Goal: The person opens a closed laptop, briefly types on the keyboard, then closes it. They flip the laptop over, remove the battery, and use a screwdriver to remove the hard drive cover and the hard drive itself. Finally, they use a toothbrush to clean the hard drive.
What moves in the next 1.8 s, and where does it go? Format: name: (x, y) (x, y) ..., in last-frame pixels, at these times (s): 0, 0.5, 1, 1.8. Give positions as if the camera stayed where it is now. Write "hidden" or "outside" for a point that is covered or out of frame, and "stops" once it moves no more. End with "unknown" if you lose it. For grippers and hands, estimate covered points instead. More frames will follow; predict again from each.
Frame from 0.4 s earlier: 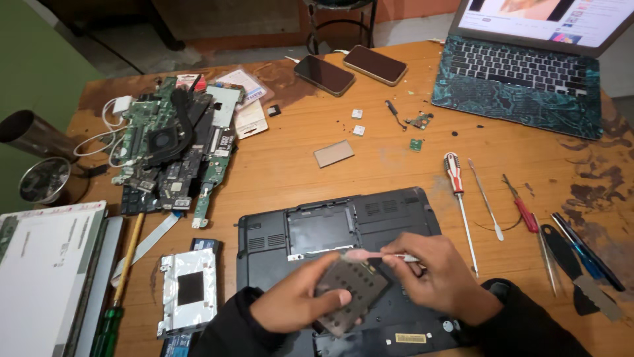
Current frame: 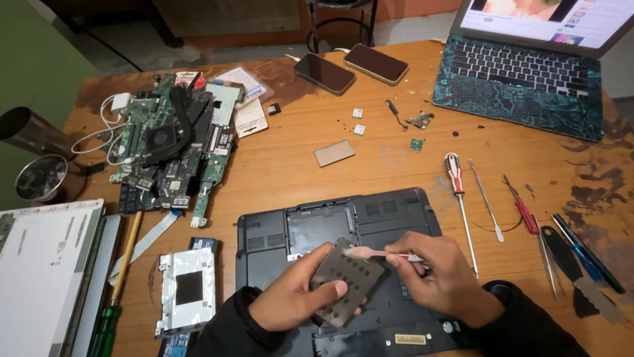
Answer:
hard drive in perforated metal caddy: (345, 283) (335, 267) (344, 277) (342, 283)

